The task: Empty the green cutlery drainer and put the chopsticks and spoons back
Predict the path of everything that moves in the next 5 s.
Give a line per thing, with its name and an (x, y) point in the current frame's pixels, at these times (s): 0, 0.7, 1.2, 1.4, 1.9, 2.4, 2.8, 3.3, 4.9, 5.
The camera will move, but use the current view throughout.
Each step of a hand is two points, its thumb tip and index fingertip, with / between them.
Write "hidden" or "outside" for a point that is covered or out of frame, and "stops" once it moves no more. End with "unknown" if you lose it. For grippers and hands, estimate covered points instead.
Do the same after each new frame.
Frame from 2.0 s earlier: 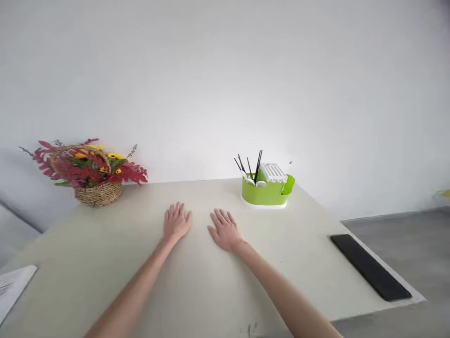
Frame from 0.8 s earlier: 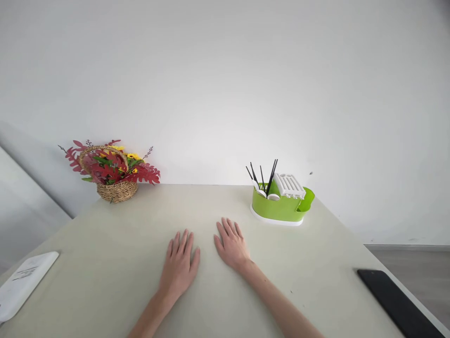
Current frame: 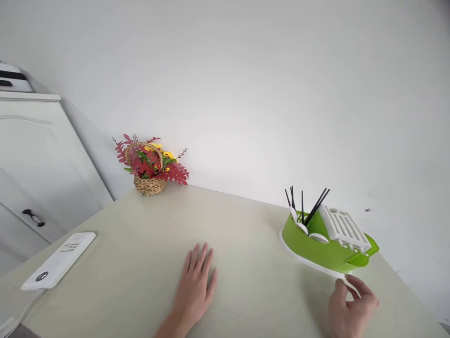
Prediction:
green cutlery drainer: (326, 244) (326, 244) (317, 245) (318, 245) (303, 255) (249, 264) (234, 273) (237, 271) stops
left hand: (215, 273)/(215, 249) (218, 286)/(217, 264) (222, 292)/(220, 267) (222, 292)/(221, 267) (220, 292)/(221, 267) (209, 310)/(215, 286) outside/(204, 336) outside/(204, 335) (151, 265)/(163, 256) (161, 239)/(171, 231)
right hand: (333, 279)/(340, 273) (321, 284)/(356, 269) (319, 274)/(345, 257) (319, 273)/(342, 257) (304, 288)/(319, 270) (260, 308)/(264, 283) (247, 332)/(249, 302) outside/(284, 318) outside/(271, 337) outside/(271, 337)

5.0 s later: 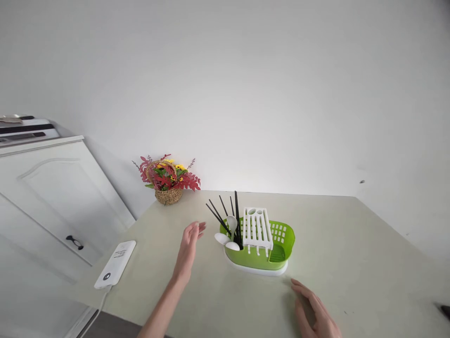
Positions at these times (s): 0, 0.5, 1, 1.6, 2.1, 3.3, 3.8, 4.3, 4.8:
bunch of black chopsticks: (228, 217) (237, 215) (237, 217) (234, 219) (173, 178) (140, 234) (168, 249) (169, 244) (164, 255)
left hand: (196, 225)/(199, 222) (238, 199)/(241, 202) (239, 209)/(243, 204) (232, 203)/(236, 213) (170, 151)/(178, 173) (120, 206)/(135, 222) (169, 219)/(171, 231) (178, 222)/(178, 231) (174, 237)/(172, 237)
right hand: (299, 300)/(293, 288) (299, 299)/(292, 291) (299, 300)/(291, 292) (297, 302)/(289, 296) (297, 300)/(290, 297) (295, 301)/(290, 298) stops

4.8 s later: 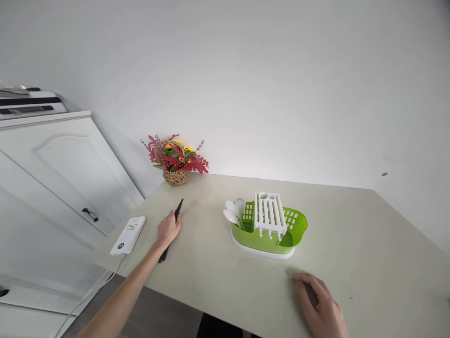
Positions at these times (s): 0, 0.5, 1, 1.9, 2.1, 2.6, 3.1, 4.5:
bunch of black chopsticks: (171, 230) (174, 232) (175, 232) (172, 243) stops
bunch of white spoons: (235, 212) (235, 212) (235, 212) (235, 212) (241, 210) (243, 210) (238, 197) (195, 226)
left hand: (180, 215)/(178, 215) (183, 215)/(183, 210) (188, 216)/(185, 206) (247, 215)/(252, 208) (248, 212)/(251, 210) (250, 210)/(248, 213) (236, 179)/(233, 179) (207, 210)/(205, 210)

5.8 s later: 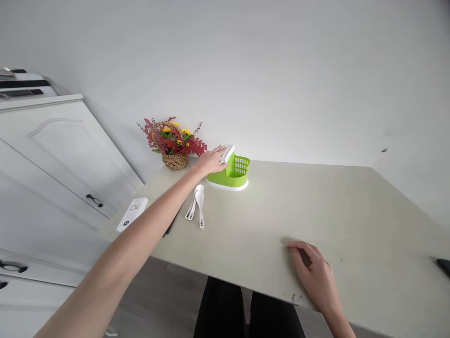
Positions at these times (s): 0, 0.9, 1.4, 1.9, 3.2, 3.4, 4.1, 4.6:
green cutlery drainer: (229, 172) (199, 168) stops
bunch of black chopsticks: (171, 224) (171, 224) (171, 224) (171, 224) (171, 212) (172, 212) (168, 212) (166, 211)
left hand: (227, 166)/(228, 148) (218, 174)/(208, 159) (229, 250)/(234, 249) (171, 245)/(172, 237) (167, 223)/(165, 217) (168, 222)/(165, 219) (162, 226)/(165, 217) (162, 224)/(161, 215)

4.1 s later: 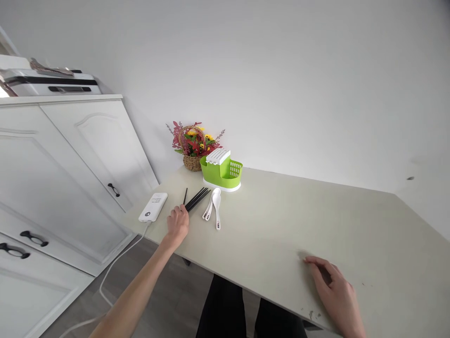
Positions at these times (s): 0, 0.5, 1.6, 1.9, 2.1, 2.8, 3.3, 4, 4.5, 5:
bunch of black chopsticks: (190, 206) (188, 204) (260, 224) (265, 227) stops
bunch of white spoons: (214, 207) (214, 207) (214, 207) (214, 207) (214, 207) (217, 198) (220, 199) (247, 204) (303, 227) (302, 232)
left hand: (182, 218)/(184, 211) (182, 217)/(181, 209) (254, 235)/(253, 226) (262, 238)/(260, 228) (269, 239)/(259, 227) (217, 206)/(210, 198) (218, 205)/(214, 204) (241, 212)/(241, 211) (299, 233)/(291, 235) (299, 240)/(294, 235)

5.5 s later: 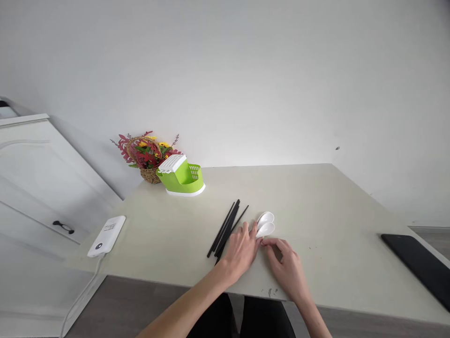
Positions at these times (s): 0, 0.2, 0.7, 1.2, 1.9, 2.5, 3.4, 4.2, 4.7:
green cutlery drainer: (181, 177) (181, 177) (181, 177) (180, 180) (207, 178) (250, 180) (249, 180) (249, 182) (253, 187)
bunch of white spoons: (262, 226) (265, 228) (264, 232) (258, 235) stops
black chopstick: (221, 229) (221, 229) (221, 229) (221, 229) (221, 229) (221, 229) (221, 229) (208, 224) (205, 224)
left hand: (260, 237)/(259, 223) (259, 240)/(259, 225) (254, 246)/(251, 239) (190, 172)/(190, 167) (204, 171)/(206, 163) (253, 178)/(263, 168) (221, 231)/(220, 226) (202, 234)/(205, 230) (199, 233)/(198, 233)
right hand: (269, 246)/(263, 245) (269, 246)/(263, 245) (269, 248)/(264, 248) (271, 250)/(268, 250) (272, 248)/(267, 249) (271, 247)/(265, 247) (269, 247)/(265, 248) (266, 196)/(261, 186) (272, 206)/(266, 195)

